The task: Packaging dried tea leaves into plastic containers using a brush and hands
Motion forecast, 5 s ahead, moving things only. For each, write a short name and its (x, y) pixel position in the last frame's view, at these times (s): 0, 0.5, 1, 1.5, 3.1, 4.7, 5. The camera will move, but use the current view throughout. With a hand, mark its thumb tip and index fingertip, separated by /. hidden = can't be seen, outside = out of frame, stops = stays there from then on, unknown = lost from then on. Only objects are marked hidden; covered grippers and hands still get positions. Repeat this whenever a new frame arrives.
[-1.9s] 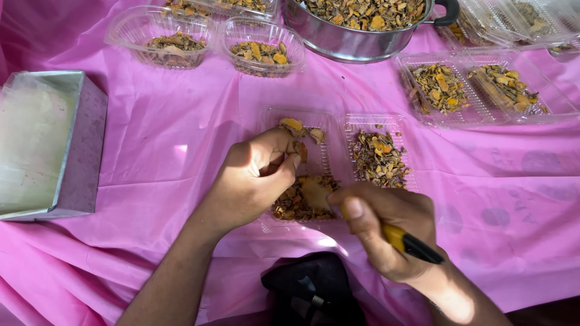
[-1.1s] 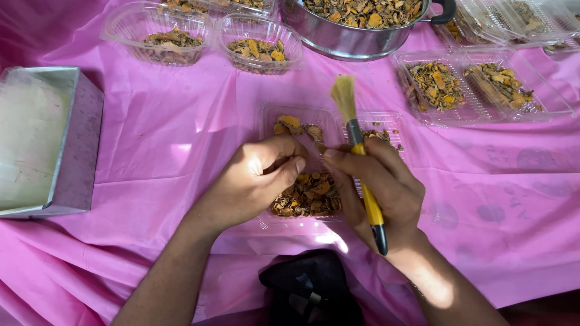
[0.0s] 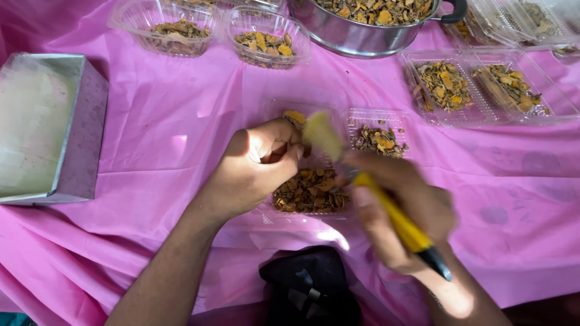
yellow-handled paintbrush: (373, 190) (395, 205) (339, 126) (355, 108) (388, 192) (351, 201) (346, 202)
small orange-brown dried piece: (305, 149) (305, 146) (306, 135) (315, 131) hidden hidden hidden
small yellow dried slice: hidden hidden hidden hidden (307, 145) (293, 135) (293, 139)
left hand: (296, 153)/(299, 161) (294, 152)/(297, 162) (296, 149)/(300, 150) (278, 152)/(289, 134) (300, 160)/(296, 159) (294, 142)/(302, 146) (290, 143)/(295, 151)
right hand: (362, 191)/(355, 163) (377, 199)/(357, 179) (330, 146)/(313, 135) (359, 133)/(322, 122) (364, 194)/(362, 149) (344, 202)/(346, 170) (348, 203)/(340, 174)

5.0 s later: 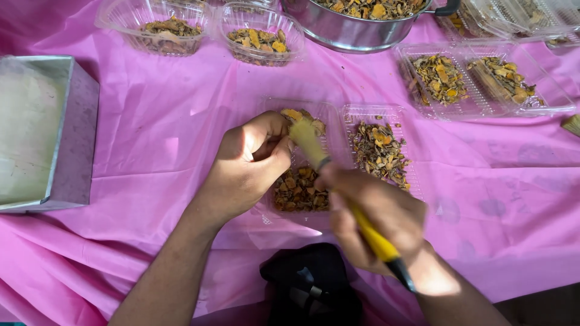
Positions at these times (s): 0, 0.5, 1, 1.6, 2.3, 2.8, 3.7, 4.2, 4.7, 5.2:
yellow-handled paintbrush: (350, 201) (347, 154) (359, 149) (351, 151) (347, 222) (389, 157) (350, 149) (360, 162) (375, 183) (424, 191)
small yellow dried slice: (294, 138) (299, 142) (321, 141) (312, 156) (296, 136) (305, 145) (318, 118) stops
grayish dried piece: hidden hidden hidden hidden hidden hidden hidden hidden (323, 171) (317, 152)
left hand: (290, 142)/(295, 150) (293, 148)/(301, 154) (297, 145)/(303, 141) (304, 160)/(310, 158) (287, 145)/(291, 140) (298, 148)/(303, 150) (283, 155)/(295, 134) (275, 155)/(290, 144) (317, 172)/(324, 172) (310, 162)/(313, 168)
right hand: (352, 203)/(343, 173) (320, 163)/(318, 141) (330, 148)/(326, 136) (323, 158)/(318, 143) (334, 211)/(323, 188) (375, 146)/(357, 128) (343, 189)/(302, 159) (334, 204)/(328, 193) (339, 179)/(331, 168) (402, 186)/(385, 178)

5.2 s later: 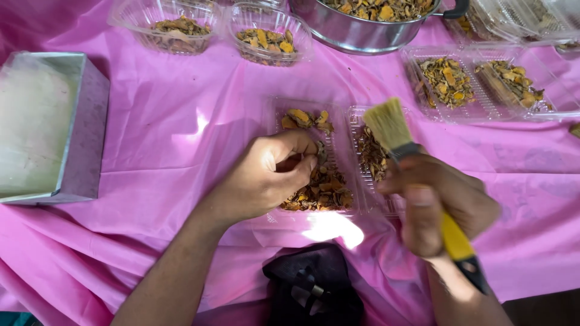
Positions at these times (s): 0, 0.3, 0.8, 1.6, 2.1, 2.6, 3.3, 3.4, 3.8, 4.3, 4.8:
yellow-handled paintbrush: (426, 190) (379, 203) (397, 201) (393, 212) (407, 179) (380, 174) (400, 191) (423, 219) (399, 195) (341, 208) (370, 135)
grayish dried piece: (320, 150) (317, 152) (317, 153) (321, 153) (318, 153) (338, 168) (326, 166) (323, 156) (315, 150) (297, 131) (314, 142)
left hand: (312, 160)/(315, 167) (309, 163)/(305, 168) (305, 173)/(310, 166) (313, 162)/(318, 166) (311, 159)/(307, 169) (319, 162)/(318, 173) (322, 168)/(325, 169) (317, 160)/(324, 161) (309, 149)/(306, 162) (295, 134)/(296, 142) (309, 144)/(311, 154)
right hand: (404, 185)/(387, 178) (369, 207)/(366, 184) (385, 191)/(384, 156) (386, 199)/(378, 174) (379, 174)/(369, 163) (341, 172)/(340, 162) (367, 183)/(351, 174) (395, 204)/(374, 193) (380, 196)/(373, 168) (333, 205)/(326, 175) (348, 135)/(332, 119)

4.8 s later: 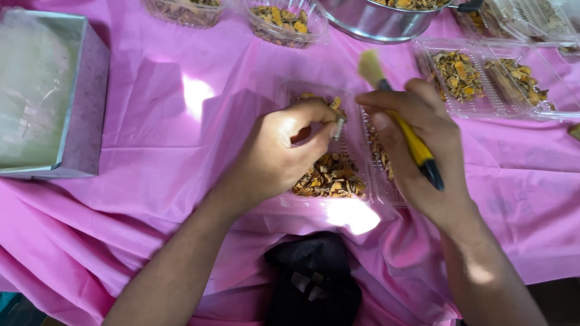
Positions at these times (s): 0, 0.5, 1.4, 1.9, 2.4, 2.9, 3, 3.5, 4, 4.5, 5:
yellow-handled paintbrush: (401, 120) (360, 74) (388, 143) (405, 145) (403, 149) (402, 188) (433, 192) (389, 185) (409, 178) (428, 193) (372, 142)
grayish dried piece: (338, 126) (325, 110) (325, 110) (325, 110) (325, 110) hidden hidden hidden hidden hidden hidden
oblong orange dried slice: hidden hidden hidden (348, 160) (341, 159) (324, 130) (325, 136) (323, 127) (325, 128) (322, 129) (334, 148)
left hand: (333, 128)/(334, 139) (297, 125)/(311, 111) (294, 132)/(309, 128) (344, 158)/(346, 160) (336, 165)/(336, 168) (319, 144)/(307, 147) (316, 147)/(314, 149) (316, 141)/(335, 143) (315, 141)/(320, 145) (308, 142)/(307, 143) (322, 139)/(323, 151)
right hand: (378, 119)/(361, 102) (342, 91)/(332, 79) (349, 171)/(355, 169) (354, 156)/(359, 151) (368, 153)/(357, 151) (409, 188)/(383, 165) (424, 176)/(391, 166) (386, 180)/(365, 169) (414, 181)/(390, 158) (412, 169)/(385, 166) (347, 152)/(343, 141)

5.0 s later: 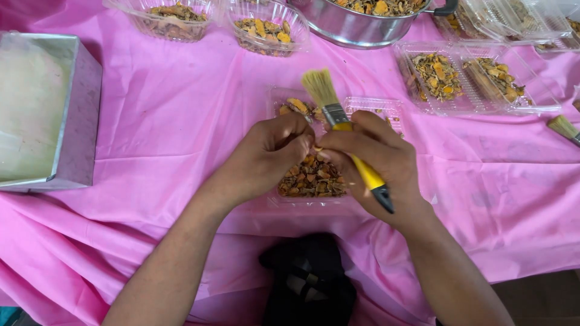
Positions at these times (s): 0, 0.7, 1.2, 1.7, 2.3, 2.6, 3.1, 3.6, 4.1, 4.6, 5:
yellow-handled paintbrush: (347, 140) (402, 157) (382, 188) (351, 114) (361, 110) (360, 147) (368, 139) (368, 148) (362, 153) stops
oblong orange dried slice: (316, 149) (317, 129) (309, 123) (320, 119) (317, 111) stops
left hand: (303, 140)/(304, 151) (309, 136)/(304, 148) (302, 125)/(310, 134) (303, 131)/(307, 138) (283, 134)/(289, 134) (277, 140)/(287, 136) (277, 141)/(284, 138) (280, 142)/(288, 144) (278, 140)/(287, 138) stops
right hand: (325, 151)/(320, 141) (392, 156)/(389, 126) (364, 174)/(350, 160) (322, 129)/(325, 126) (353, 125)/(324, 117) (330, 183)/(325, 171) (335, 175)/(332, 169) (353, 192)/(337, 183) (345, 195)/(335, 189) (334, 194)/(330, 187) (327, 187)/(331, 181)

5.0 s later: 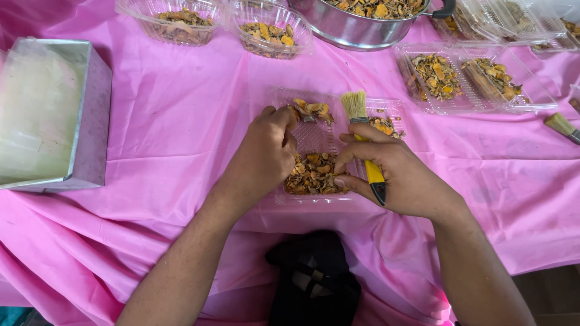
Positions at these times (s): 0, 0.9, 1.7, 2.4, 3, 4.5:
yellow-handled paintbrush: (365, 147) (371, 137) (378, 139) (388, 143) (376, 150) (358, 147)
thin brown dried piece: hidden (332, 160) (332, 156) (338, 150) (336, 152) (324, 141)
left hand: (286, 139)/(290, 139) (315, 165)/(326, 165) (323, 159)/(328, 166) (330, 160)/(336, 159) (330, 151)/(334, 160) (320, 144)/(325, 153)
right hand: (333, 182)/(337, 177) (336, 165)/(336, 155) (339, 158)/(336, 152) (349, 151)/(349, 150) (347, 151)/(345, 156) (335, 150)/(333, 136)

